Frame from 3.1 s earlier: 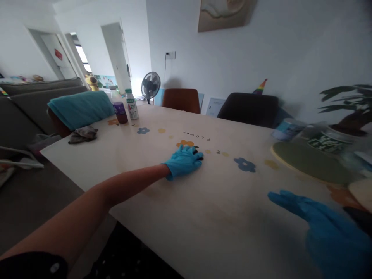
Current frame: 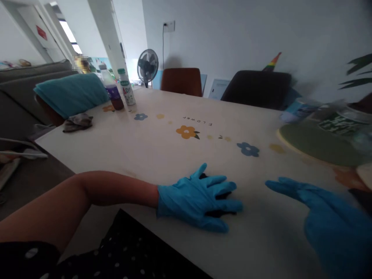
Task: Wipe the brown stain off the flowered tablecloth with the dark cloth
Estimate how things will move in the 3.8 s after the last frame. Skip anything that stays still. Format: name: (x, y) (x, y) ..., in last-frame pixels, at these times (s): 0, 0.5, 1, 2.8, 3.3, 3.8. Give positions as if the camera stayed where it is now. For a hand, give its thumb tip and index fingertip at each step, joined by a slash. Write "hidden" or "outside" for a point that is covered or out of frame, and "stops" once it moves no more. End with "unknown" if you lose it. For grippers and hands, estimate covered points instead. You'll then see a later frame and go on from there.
dark wiping cloth: (216, 198) (234, 152) (227, 124) (138, 142) (128, 124) (188, 146)
left hand: (226, 231)/(240, 207) (241, 158)/(243, 155) (232, 123)/(230, 121) (136, 143)/(143, 138) (131, 124)/(133, 121) (190, 150)/(196, 146)
right hand: (304, 191)/(272, 184) (313, 192)/(279, 188) (308, 200)/(279, 190) unknown

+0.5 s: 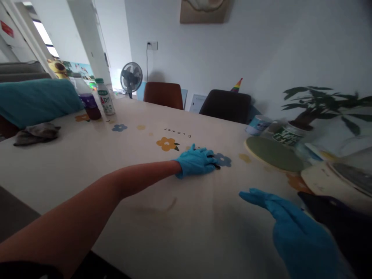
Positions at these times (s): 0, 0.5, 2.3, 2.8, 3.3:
dark wiping cloth: (210, 162) (204, 135) (114, 154) (103, 134) (168, 157)
left hand: (216, 167)/(218, 164) (208, 134)/(206, 132) (111, 156)/(121, 150) (107, 135)/(110, 131) (169, 162)/(176, 157)

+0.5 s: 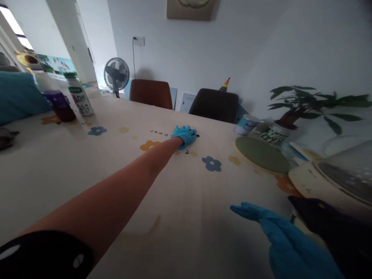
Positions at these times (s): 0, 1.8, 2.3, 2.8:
dark wiping cloth: (193, 136) (88, 163) (76, 139) (152, 163)
left hand: (196, 135)/(195, 133) (83, 166)/(97, 157) (80, 140)/(86, 135) (154, 169)/(162, 162)

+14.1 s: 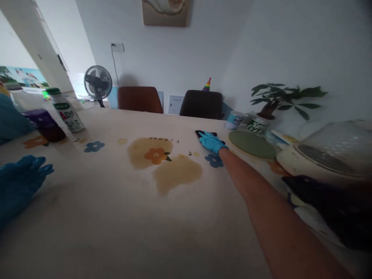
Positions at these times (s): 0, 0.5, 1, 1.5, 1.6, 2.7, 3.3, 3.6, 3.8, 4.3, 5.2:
dark wiping cloth: (207, 137) (232, 191) (150, 244) (48, 214) (52, 196) (35, 197) (41, 212) (42, 213) (42, 214) (27, 241) (59, 162)
right hand: (199, 137)/(198, 132) (226, 201)/(214, 179) outside/(120, 249) (15, 253)/(3, 235) (10, 232)/(6, 216) outside outside unknown

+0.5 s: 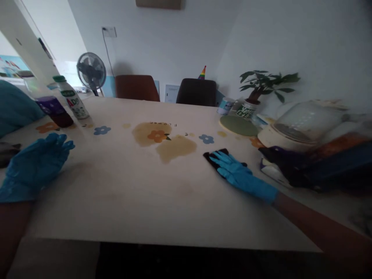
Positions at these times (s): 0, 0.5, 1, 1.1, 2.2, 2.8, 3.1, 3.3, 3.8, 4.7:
dark wiping cloth: (221, 160) (160, 191) (77, 179) (76, 168) (62, 168) (70, 179) (71, 179) (71, 180) (67, 195) (74, 144)
right hand: (216, 168)/(207, 154) (154, 221)/(139, 195) (60, 203)/(47, 193) (51, 191)/(43, 182) (40, 189)/(32, 186) (40, 208)/(37, 200) unknown

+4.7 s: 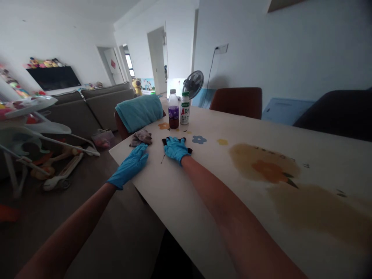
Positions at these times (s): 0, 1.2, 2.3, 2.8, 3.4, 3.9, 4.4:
dark wiping cloth: (174, 145) (222, 228) (179, 143) (184, 202) outside (206, 184) (194, 138)
right hand: (166, 145)/(166, 139) (215, 247)/(195, 218) (174, 146)/(170, 139) (177, 220)/(166, 196) outside (199, 195)/(189, 177) (185, 137)/(185, 132)

